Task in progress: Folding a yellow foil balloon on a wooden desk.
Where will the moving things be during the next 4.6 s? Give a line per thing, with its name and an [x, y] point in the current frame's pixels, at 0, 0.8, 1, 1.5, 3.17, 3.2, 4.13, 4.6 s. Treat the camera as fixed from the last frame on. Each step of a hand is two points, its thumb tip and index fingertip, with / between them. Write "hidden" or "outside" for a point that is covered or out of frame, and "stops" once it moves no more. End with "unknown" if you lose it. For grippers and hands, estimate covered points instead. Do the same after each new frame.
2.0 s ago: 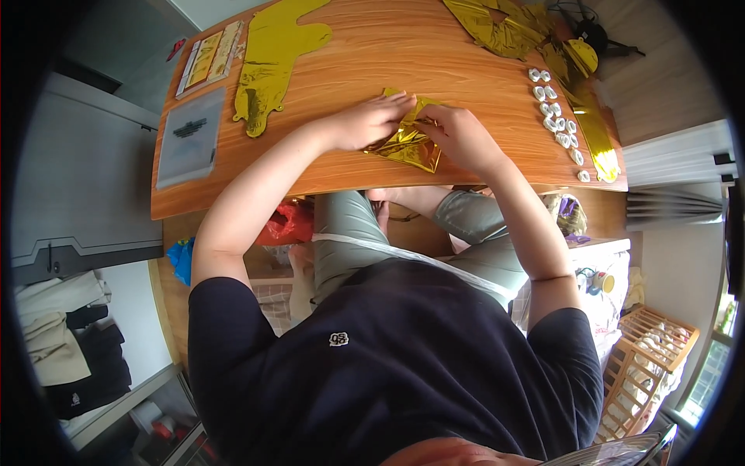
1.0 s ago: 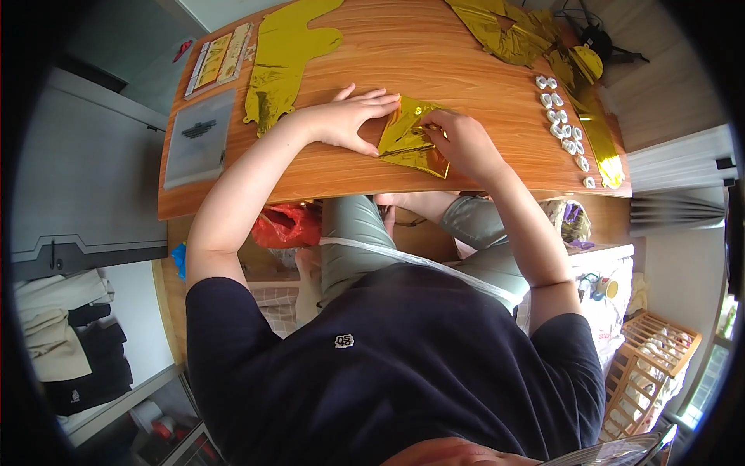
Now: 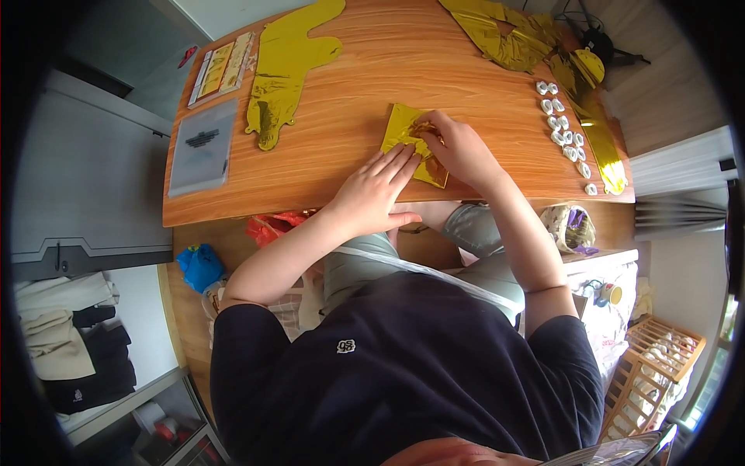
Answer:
left hand: [419, 217]/[414, 154] [403, 159]/[419, 149] [414, 154]/[438, 135] [415, 157]/[439, 129] [425, 141]/[440, 114] [423, 145]/[440, 118] [426, 159]/[442, 131] [428, 153]/[450, 132]
right hand: [428, 137]/[424, 127] [430, 181]/[426, 162] [427, 178]/[423, 155] [435, 170]/[425, 143] [449, 140]/[441, 127] [449, 140]/[443, 127] [466, 157]/[469, 140] [469, 160]/[463, 146]

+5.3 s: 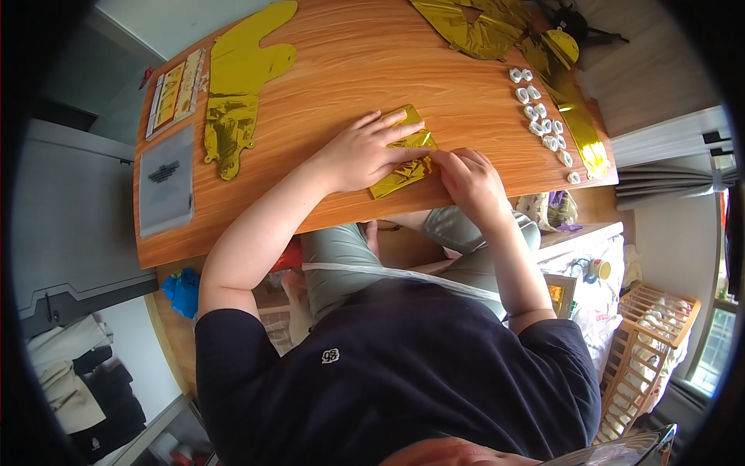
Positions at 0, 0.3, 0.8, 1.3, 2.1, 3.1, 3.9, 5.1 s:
folded gold foil balloon: [402, 151] [404, 151] [403, 153] [403, 153] [401, 165] [390, 165] stops
right hand: [446, 169]/[435, 154] [455, 169]/[454, 157] [457, 173]/[451, 161] [457, 181]/[451, 165] [451, 179]/[448, 169] [407, 194]/[392, 163] [395, 185]/[382, 153] [400, 172]/[392, 152]

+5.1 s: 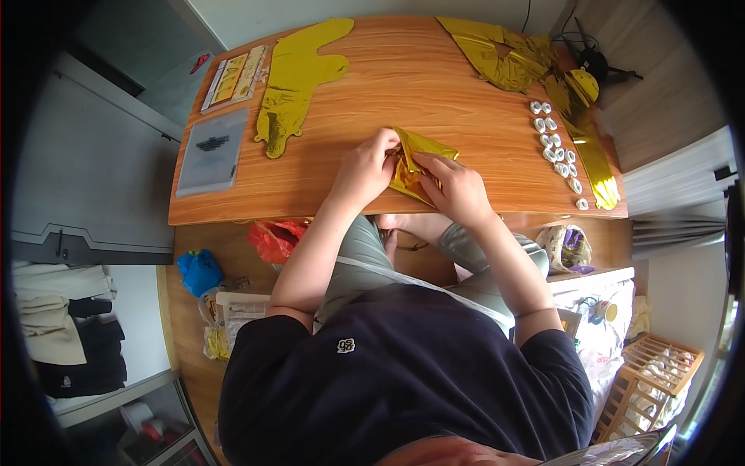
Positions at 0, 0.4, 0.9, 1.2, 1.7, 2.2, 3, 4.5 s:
folded gold foil balloon: [419, 167] [414, 164] [410, 167] [406, 170] [404, 169] [404, 171] [403, 171] [406, 163]
left hand: [394, 155]/[393, 140] [374, 174]/[365, 167] [376, 180]/[374, 172] [395, 209]/[387, 185] [399, 223]/[392, 190] [405, 233]/[391, 188] [402, 240]/[394, 191] [409, 232]/[394, 190]
right hand: [424, 177]/[419, 158] [420, 182]/[414, 164] [397, 158]/[403, 152] [391, 166]/[375, 154] [392, 164]/[387, 160] [390, 169]/[383, 164] [393, 167]/[381, 168] [405, 185]/[394, 162]

